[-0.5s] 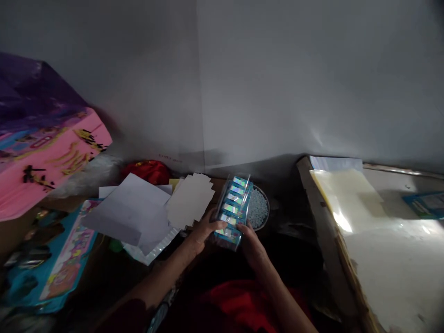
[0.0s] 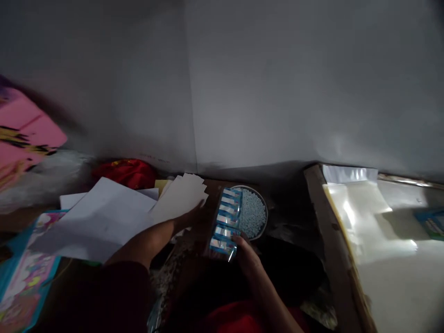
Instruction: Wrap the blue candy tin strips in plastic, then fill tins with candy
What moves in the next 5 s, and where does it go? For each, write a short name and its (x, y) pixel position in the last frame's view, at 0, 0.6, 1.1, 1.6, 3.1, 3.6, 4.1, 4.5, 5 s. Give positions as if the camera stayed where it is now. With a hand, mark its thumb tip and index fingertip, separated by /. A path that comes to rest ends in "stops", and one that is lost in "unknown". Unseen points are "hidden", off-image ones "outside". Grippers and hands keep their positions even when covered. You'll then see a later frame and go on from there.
wrapped strip of blue candy tins: (225, 225) (215, 201) (223, 195) (248, 205) hidden hidden hidden hidden hidden
strip of blue candy tins: (432, 223) (432, 223) (432, 223) (432, 223) outside outside outside outside outside
stack of white cardboard box blanks: (180, 201) (171, 202) (171, 202) hidden hidden hidden hidden hidden hidden
left hand: (213, 203)/(216, 202) (205, 199)/(208, 205) (215, 192)/(212, 191) unknown
right hand: (234, 236)/(229, 227) (214, 213)/(212, 207) (233, 246)/(233, 233) outside/(331, 330) outside unknown

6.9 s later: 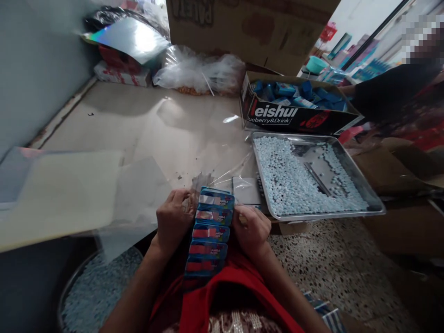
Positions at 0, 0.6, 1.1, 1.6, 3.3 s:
strip of blue candy tins: (210, 233) (211, 231) (212, 228) (207, 224) (206, 243)
clear plastic wrapping bag: (219, 166) (217, 162) (216, 159) (210, 164) (209, 202)
left hand: (192, 197)/(190, 195) (199, 202)/(187, 198) (196, 207)/(186, 197) (187, 208)/(187, 207) unknown
right hand: (235, 212)/(233, 213) (232, 207)/(229, 203) (230, 204)/(226, 202) (229, 200)/(225, 204) (228, 259)/(225, 256)

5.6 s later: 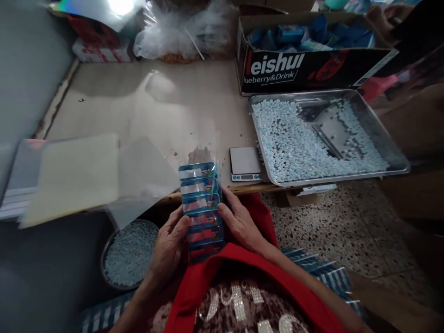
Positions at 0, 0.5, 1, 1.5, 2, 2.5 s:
strip of blue candy tins: (201, 210) (200, 211) (193, 183) (192, 173) (196, 171) (198, 170)
clear plastic wrapping bag: (203, 203) (204, 201) (198, 181) (196, 172) (199, 173) (201, 174)
left hand: (187, 212)/(192, 200) (187, 259)/(189, 214) (197, 225)/(180, 198) (196, 213)/(186, 201) (195, 214)/(182, 207) (183, 227)/(168, 210)
right hand: (217, 205)/(217, 183) (234, 237)/(227, 208) (213, 222)/(225, 189) (206, 213)/(209, 196) (212, 217)/(220, 203) (242, 212)/(241, 201)

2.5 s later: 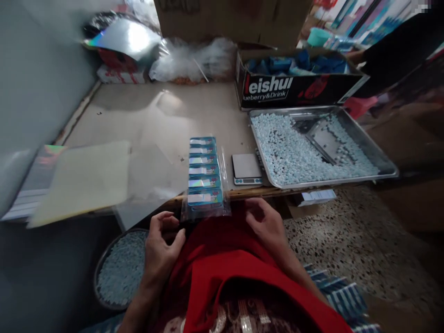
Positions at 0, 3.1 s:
strip of blue candy tins: (204, 173) (144, 257)
clear plastic wrapping bag: (207, 177) (147, 250)
right hand: (246, 213)/(244, 203) (147, 284)/(146, 241)

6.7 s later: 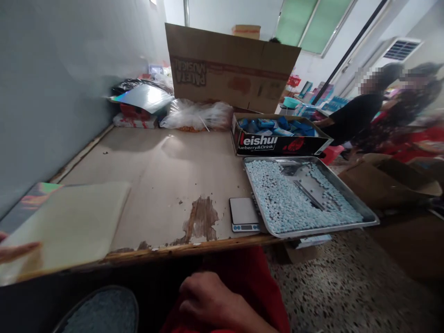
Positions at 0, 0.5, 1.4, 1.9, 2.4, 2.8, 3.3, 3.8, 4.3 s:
small digital scale: (244, 214) (244, 213) (202, 186) stops
right hand: (183, 310)/(182, 300) (254, 221)/(255, 217) (273, 222)/(275, 216) (277, 223)/(276, 218) (274, 222)/(271, 220) (269, 223)/(268, 224) (270, 225)/(268, 224) (267, 223)/(266, 221) (266, 223)/(266, 224)

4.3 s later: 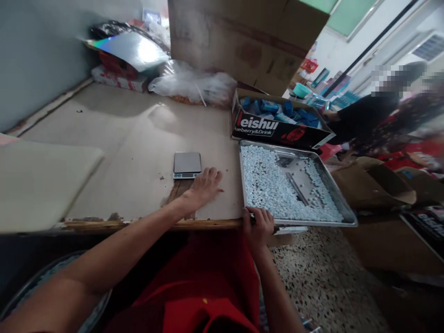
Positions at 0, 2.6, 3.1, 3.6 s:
round metal bowl of candies: (52, 282) outside (252, 203) (299, 158)
right hand: (245, 210)/(245, 210) (69, 294)/(72, 288) (286, 178)/(275, 166) (306, 182)/(296, 185)

